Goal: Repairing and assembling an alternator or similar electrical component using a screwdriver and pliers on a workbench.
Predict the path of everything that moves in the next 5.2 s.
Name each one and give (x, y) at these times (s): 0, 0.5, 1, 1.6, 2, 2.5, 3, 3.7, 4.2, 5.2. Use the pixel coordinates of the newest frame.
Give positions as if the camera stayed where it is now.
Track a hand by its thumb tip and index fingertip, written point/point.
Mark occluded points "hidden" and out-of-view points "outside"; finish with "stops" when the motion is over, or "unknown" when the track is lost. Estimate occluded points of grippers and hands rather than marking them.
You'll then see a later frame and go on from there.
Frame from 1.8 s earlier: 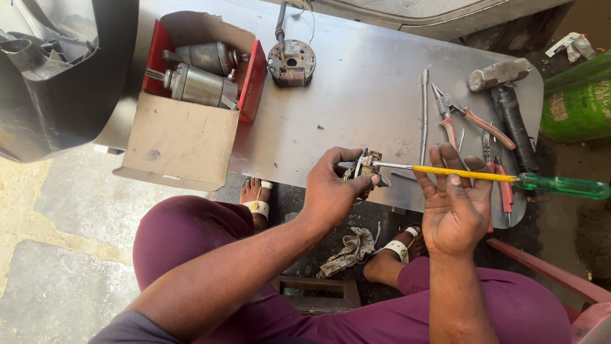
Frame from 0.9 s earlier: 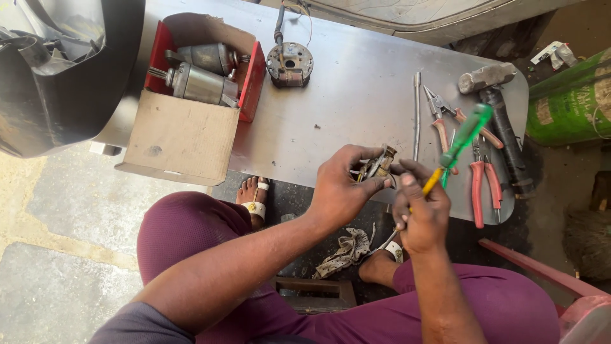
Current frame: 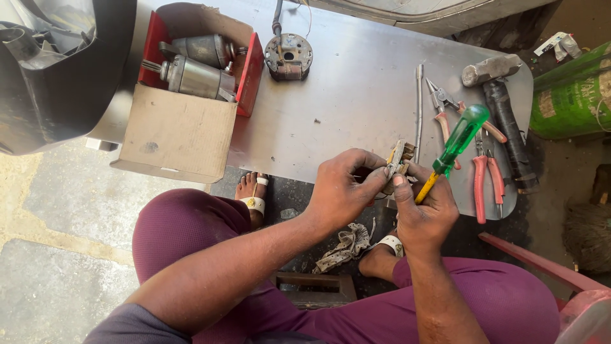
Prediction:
stator plate with coils and wires: (397, 166) (396, 170) (394, 167) (395, 163) (394, 169) (429, 170) (416, 176) (404, 175) (404, 177) (399, 179)
long green-handled screwdriver with yellow shaft: (432, 180) (431, 180) (418, 182) (424, 181) (446, 166) (491, 175) (477, 175) (461, 177) (447, 177) (431, 181)
left hand: (384, 173)/(379, 168) (381, 172)/(374, 171) (378, 168)/(375, 165) (388, 194)/(391, 170) (383, 162)/(389, 152) (335, 176)/(334, 177) (340, 168)/(344, 163) (382, 161)/(380, 153) (395, 178)/(394, 170) (389, 177)/(384, 170)
right hand: (398, 179)/(409, 167) (396, 181)/(408, 172) (390, 180)/(404, 167) (399, 177)/(408, 166) (415, 174)/(417, 162) (456, 179)/(454, 170) (440, 181)/(442, 170) (429, 183)/(432, 171) (416, 185)/(421, 173) (406, 186)/(417, 175)

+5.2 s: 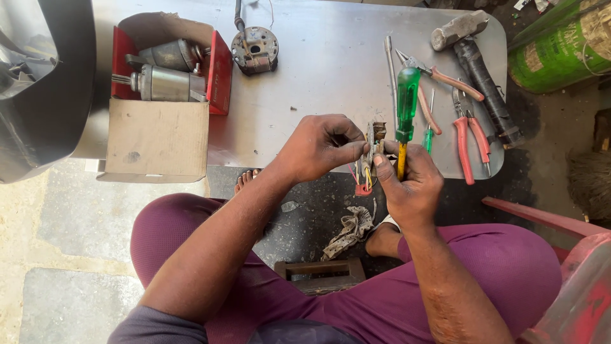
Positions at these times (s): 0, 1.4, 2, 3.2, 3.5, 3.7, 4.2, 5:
stator plate with coils and wires: (372, 151) (372, 149) (375, 146) (376, 138) (373, 142) (370, 146) (366, 150) (365, 152)
left hand: (361, 150)/(357, 145) (360, 151)/(359, 143) (363, 160)/(364, 150) (363, 165)/(368, 139) (371, 170)/(365, 153) (367, 152)/(361, 138) (356, 157)/(354, 148) (357, 158)/(355, 150)

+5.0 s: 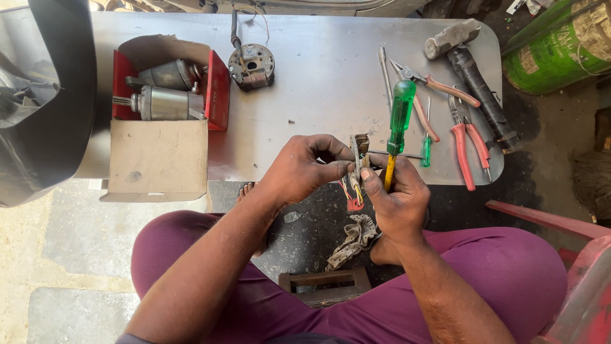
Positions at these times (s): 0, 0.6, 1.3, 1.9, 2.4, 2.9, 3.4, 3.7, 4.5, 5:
stator plate with coils and wires: (358, 162) (362, 158) (354, 159) (329, 125) (290, 109) (265, 94) (268, 94) (274, 96) (351, 141) (358, 144)
long green-handled screwdriver with yellow shaft: (391, 159) (399, 150) (392, 149) (397, 135) (432, 146) (345, 153) (347, 156) (350, 157) (394, 157) (361, 154)
left hand: (350, 169)/(348, 160) (366, 187)/(356, 152) (351, 175)/(351, 147) (338, 136)/(318, 99) (290, 121)/(279, 82) (278, 98)/(250, 70) (278, 94)/(255, 72) (279, 94)/(260, 75) (330, 129)/(339, 113) (332, 137)/(341, 109)
right hand: (365, 173)/(372, 158) (371, 165)/(376, 155) (361, 166)/(366, 157) (395, 152)/(393, 133) (427, 170)/(433, 145) (374, 209)/(383, 178) (384, 209)/(395, 181) (385, 205)/(395, 178) (360, 192)/(366, 166) (348, 185)/(356, 169)

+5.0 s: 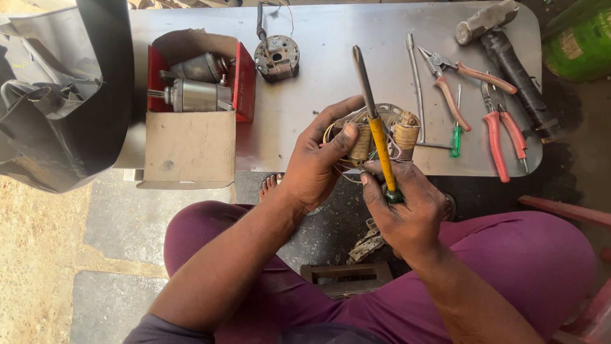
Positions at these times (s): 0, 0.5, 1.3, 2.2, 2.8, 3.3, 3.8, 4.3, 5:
stator plate with coils and wires: (377, 136) (385, 138) (377, 133) (270, 64) (350, 91) (365, 104) (354, 100) (332, 95) (338, 99)
long green-handled screwdriver with yellow shaft: (380, 145) (376, 142) (380, 124) (329, 105) (449, 99) (392, 103) (373, 114) (364, 104) (451, 129)
left hand: (351, 128)/(360, 101) (358, 137)/(364, 108) (356, 129)/(360, 103) (235, 74)/(231, 31) (332, 131)/(322, 50) (355, 142)/(347, 71) (350, 137)/(336, 75) (336, 126)/(313, 72) (326, 110)/(312, 60)
right hand: (367, 177)/(375, 161) (359, 181)/(382, 157) (367, 173)/(385, 149) (316, 118)/(327, 109) (398, 134)/(400, 121) (370, 141)/(371, 128) (362, 138)/(365, 125) (359, 142)/(352, 119) (451, 139)/(438, 116)

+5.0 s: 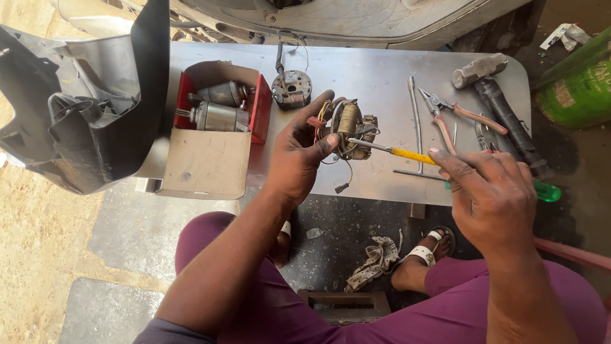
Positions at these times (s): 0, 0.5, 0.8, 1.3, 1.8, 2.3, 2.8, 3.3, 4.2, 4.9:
stator plate with coils and wires: (349, 130) (351, 138) (357, 139) (355, 139) (352, 136) (354, 133) (357, 133) (357, 136) (339, 115) (355, 136)
long green-handled screwdriver with yellow shaft: (449, 164) (467, 175) (469, 187) (467, 182) (451, 190) (447, 190) (443, 191) (424, 201) (378, 276) (413, 218)
left hand: (339, 138)/(329, 95) (345, 155)/(344, 112) (349, 158)/(351, 115) (348, 160)/(351, 115) (345, 158)/(346, 118) (347, 154)/(347, 117) (350, 155)/(350, 119) (348, 159)/(354, 128) (296, 107)/(318, 76) (359, 155)/(346, 88)
right hand: (448, 174)/(437, 152) (470, 174)/(447, 165) (441, 188)/(440, 172) (424, 182)/(425, 171) (409, 185)/(417, 177) (401, 185)/(411, 173) (397, 187)/(405, 174) (390, 181)/(397, 175) (391, 337)/(401, 302) (445, 277)/(452, 260)

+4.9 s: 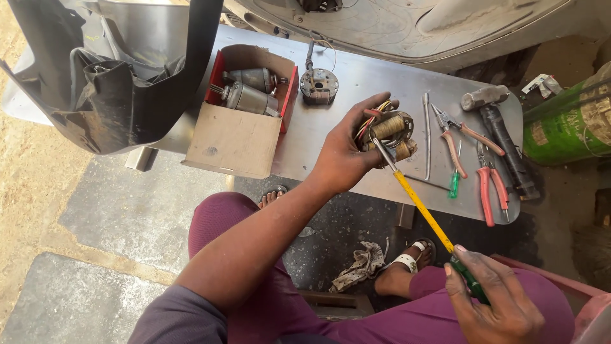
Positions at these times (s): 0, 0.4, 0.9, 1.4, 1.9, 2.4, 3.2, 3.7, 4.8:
stator plate with coils and wires: (389, 135) (390, 135) (393, 137) (391, 128) (384, 120) (374, 115) (375, 107) (368, 101) (366, 115)
long green-handled screwdriver with yellow shaft: (427, 215) (430, 221) (430, 223) (414, 224) (417, 213) (430, 201) (427, 198) (412, 193) (443, 185)
left hand: (390, 152)/(386, 92) (396, 157)/(390, 101) (389, 157)/(392, 104) (364, 144)/(391, 104) (370, 139)/(375, 84) (379, 131)/(350, 72) (367, 126)/(346, 67) (351, 121)/(349, 60) (364, 127)/(361, 95)
right hand: (452, 269)/(461, 254) (451, 276)/(460, 259) (456, 280)/(467, 255) (449, 260)/(448, 242) (440, 256)/(453, 239) (445, 255)/(464, 238) (452, 247)/(462, 226) (433, 244)/(434, 216) (462, 238)/(473, 209)

